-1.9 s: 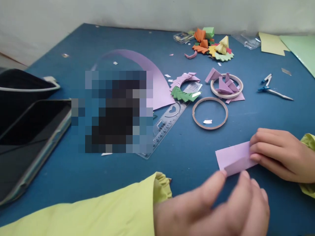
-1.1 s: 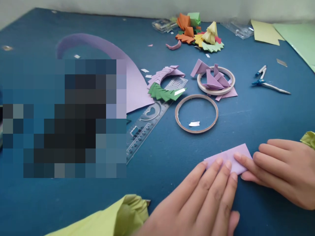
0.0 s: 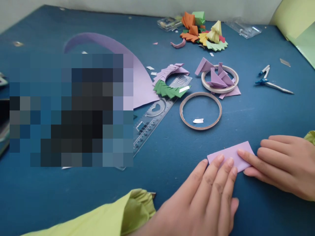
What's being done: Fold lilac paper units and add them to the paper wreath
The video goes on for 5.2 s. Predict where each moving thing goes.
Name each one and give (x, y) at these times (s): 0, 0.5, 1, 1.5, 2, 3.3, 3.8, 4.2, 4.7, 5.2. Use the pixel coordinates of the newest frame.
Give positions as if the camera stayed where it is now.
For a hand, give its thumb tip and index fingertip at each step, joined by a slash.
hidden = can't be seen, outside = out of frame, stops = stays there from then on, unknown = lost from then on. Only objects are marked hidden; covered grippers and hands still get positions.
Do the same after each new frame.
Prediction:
small lilac paper square: (230, 157) (231, 158) (232, 157) (233, 159) (234, 159) (234, 159) (232, 159) (235, 162) (238, 175) (249, 174)
left hand: (235, 208)/(237, 176) (233, 205)/(236, 176) (239, 210)/(239, 178) (232, 208)/(221, 189) (230, 202)/(220, 188) unknown
right hand: (250, 168)/(240, 155) (249, 174)/(239, 157) (249, 174)/(240, 154) (249, 173)/(239, 152) (255, 195)/(237, 168) (255, 198)/(239, 167) (260, 181)/(254, 168) (248, 167)/(242, 136) (264, 174)/(243, 164) unknown

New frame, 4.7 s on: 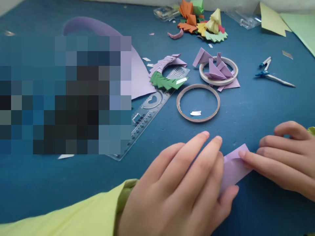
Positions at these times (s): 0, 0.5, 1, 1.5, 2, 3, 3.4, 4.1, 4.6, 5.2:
small lilac paper square: (235, 167) (245, 166) (241, 155) (234, 148) (240, 169) (237, 169) (238, 170) (238, 170) (238, 169) (239, 167)
left hand: (229, 180)/(225, 160) (239, 219)/(245, 181) (234, 191)/(240, 175) (227, 180)/(233, 160) (221, 173)/(234, 162) (221, 177)/(231, 156) (220, 179)/(235, 156) (224, 171)/(236, 150) (222, 174)/(235, 151) (223, 181)/(236, 159)

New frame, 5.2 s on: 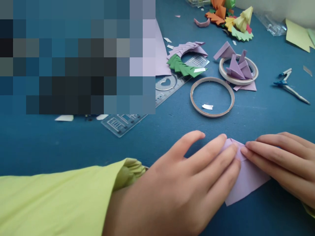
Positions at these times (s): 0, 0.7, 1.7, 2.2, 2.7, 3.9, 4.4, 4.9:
small lilac paper square: (242, 172) (241, 171) (234, 170) (235, 172) (238, 170) stops
left hand: (224, 183)/(239, 163) (227, 179)/(239, 156) (220, 139)/(218, 150) (224, 152)/(222, 152) (217, 182)/(229, 162) (213, 176)/(227, 161) (221, 186)/(227, 171) (218, 184)/(226, 170)
right hand: (276, 174)/(246, 159) (259, 176)/(259, 162) (256, 178)/(247, 177) (250, 166)/(247, 156) (257, 168)/(242, 157) (251, 154)/(234, 140) stops

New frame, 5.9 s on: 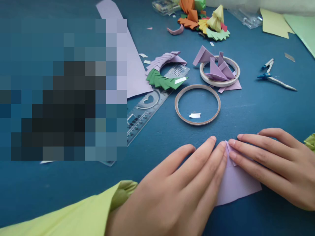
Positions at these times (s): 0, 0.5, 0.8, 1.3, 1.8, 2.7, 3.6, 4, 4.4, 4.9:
small lilac paper square: (234, 176) (235, 174) (234, 175) (233, 176) (233, 176) (236, 174) (239, 174) (240, 171) (238, 175) (234, 173)
left hand: (215, 187)/(225, 165) (214, 212)/(224, 188) (215, 204)/(224, 185) (218, 201)/(221, 184) (218, 204)/(220, 188) (222, 201)/(231, 178) (228, 205)/(232, 173) (225, 190)/(233, 169) (218, 187)/(239, 164) (223, 168)/(232, 143)
right hand: (262, 176)/(229, 158) (249, 167)/(234, 161) (244, 170)/(231, 160) (244, 173)/(229, 159) (245, 176)/(229, 158) (249, 176)/(230, 158) (260, 173)/(235, 161) (263, 193)/(258, 185) (255, 192)/(242, 175) (247, 188)/(239, 181)

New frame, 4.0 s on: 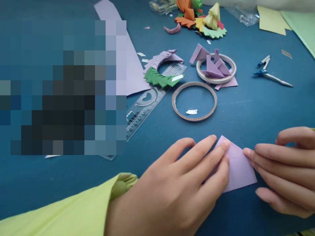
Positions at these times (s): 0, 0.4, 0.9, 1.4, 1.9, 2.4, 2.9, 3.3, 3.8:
small lilac paper square: (235, 165) (232, 169) (230, 167) (230, 166) (228, 167) (232, 165) (227, 170) (226, 168) (231, 168)
left hand: (219, 182)/(229, 163) (213, 179)/(233, 158) (217, 161)/(228, 138) (220, 185)/(219, 171) (228, 176)/(226, 144) (224, 200)/(227, 180) (222, 174)/(231, 151) (216, 189)/(226, 167) (214, 187)/(226, 168)
right hand: (257, 185)/(253, 179) (249, 184)/(237, 169) (241, 181)/(235, 174) (239, 184)/(233, 171) (239, 183)/(238, 174) (241, 191)/(233, 164) (240, 188)/(231, 169) (240, 188)/(227, 174) (244, 173)/(230, 158)

